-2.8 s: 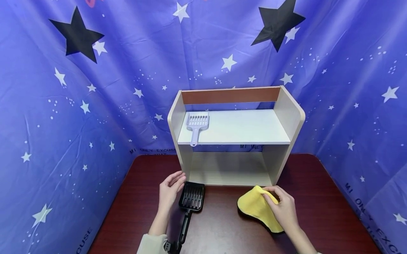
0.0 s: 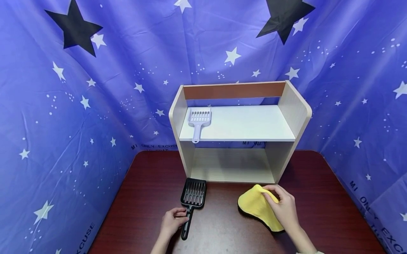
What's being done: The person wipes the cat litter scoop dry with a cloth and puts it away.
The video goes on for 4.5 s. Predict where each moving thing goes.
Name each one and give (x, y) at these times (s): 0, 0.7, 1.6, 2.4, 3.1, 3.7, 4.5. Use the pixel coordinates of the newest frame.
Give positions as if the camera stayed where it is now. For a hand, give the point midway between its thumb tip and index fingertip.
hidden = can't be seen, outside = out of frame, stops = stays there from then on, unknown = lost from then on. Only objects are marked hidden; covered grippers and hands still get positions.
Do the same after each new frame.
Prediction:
black cat litter scoop: (193, 199) (193, 198) (202, 193) (215, 191) (221, 194) (226, 198) (228, 198)
yellow cloth with black trim: (260, 207) (260, 207) (256, 206) (247, 209) (241, 207) (241, 208) (245, 208)
left hand: (189, 216) (190, 216) (196, 210) (205, 205) (210, 207) (217, 210) (222, 211)
right hand: (267, 192) (267, 192) (262, 192) (247, 195) (239, 195) (237, 193) (238, 191)

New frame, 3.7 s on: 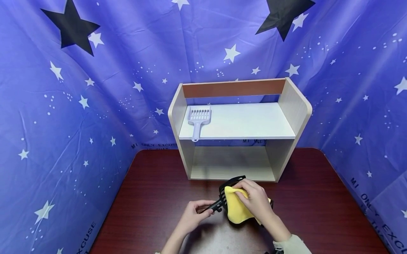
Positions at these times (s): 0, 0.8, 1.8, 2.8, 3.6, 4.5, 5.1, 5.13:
black cat litter scoop: (226, 197) (228, 197) (229, 198) (227, 196) (226, 197) (219, 194) (227, 203) (227, 203)
yellow cloth with black trim: (242, 206) (245, 206) (250, 205) (244, 201) (248, 204) (257, 196) (255, 190) (254, 190)
left hand: (218, 209) (222, 209) (219, 210) (219, 207) (215, 208) (203, 204) (210, 211) (210, 211)
right hand: (237, 191) (238, 189) (248, 185) (238, 190) (245, 187) (262, 179) (257, 175) (256, 176)

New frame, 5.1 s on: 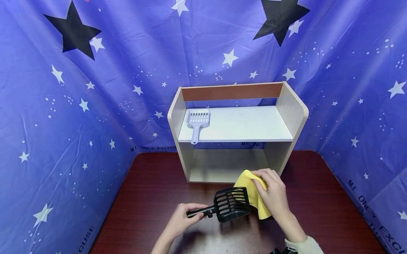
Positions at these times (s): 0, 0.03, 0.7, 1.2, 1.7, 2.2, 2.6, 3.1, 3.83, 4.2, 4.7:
yellow cloth with black trim: (254, 192) (252, 192) (241, 186) (249, 198) (253, 199) (243, 196) (240, 195) (247, 197) (257, 203) (259, 206) (253, 199)
right hand: (255, 177) (254, 178) (232, 193) (244, 190) (250, 188) (239, 192) (237, 196) (244, 195) (252, 194) (254, 194) (249, 189)

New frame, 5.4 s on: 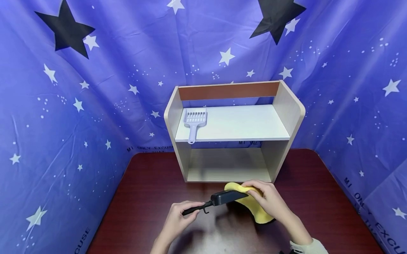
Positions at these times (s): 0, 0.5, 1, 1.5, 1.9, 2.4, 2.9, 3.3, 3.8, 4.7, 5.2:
black cat litter scoop: (222, 198) (219, 195) (211, 182) (215, 179) (215, 180) (217, 184) (218, 188) (216, 191) (219, 198) (210, 194) (209, 193)
yellow cloth with black trim: (252, 200) (253, 202) (249, 206) (236, 208) (236, 208) (239, 205) (245, 200) (250, 199) (251, 203) (260, 201) (271, 203)
left hand: (204, 209) (201, 207) (194, 197) (199, 195) (205, 201) (205, 204) (205, 208) (200, 206) (201, 211) (194, 208) (193, 207)
right hand: (246, 190) (249, 189) (251, 190) (237, 193) (237, 192) (242, 188) (248, 185) (253, 184) (249, 188) (265, 185) (277, 186)

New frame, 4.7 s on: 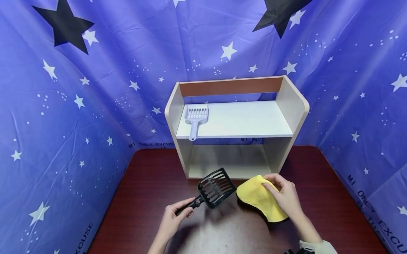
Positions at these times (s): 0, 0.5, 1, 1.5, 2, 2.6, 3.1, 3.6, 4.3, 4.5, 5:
yellow cloth with black trim: (262, 198) (273, 200) (282, 203) (295, 208) (315, 223) (305, 211) (300, 209) stops
right hand: (267, 182) (279, 184) (290, 186) (301, 191) (310, 204) (292, 193) (285, 191) (283, 193) (284, 193) (285, 193) (288, 191)

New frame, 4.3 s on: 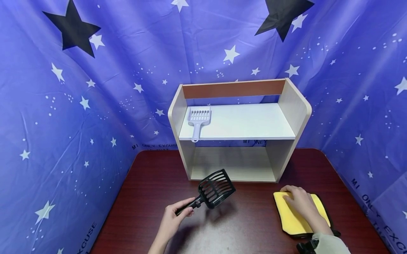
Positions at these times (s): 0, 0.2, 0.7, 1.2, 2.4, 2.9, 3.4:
black cat litter scoop: (212, 192) (212, 192) (213, 191) (213, 191) (220, 167) (226, 135) (226, 124)
left hand: (195, 205) (195, 205) (196, 205) (197, 204) (202, 181) (212, 154) (222, 139)
right hand: (287, 196) (288, 195) (290, 193) (293, 193) (289, 201) (286, 204) (285, 207)

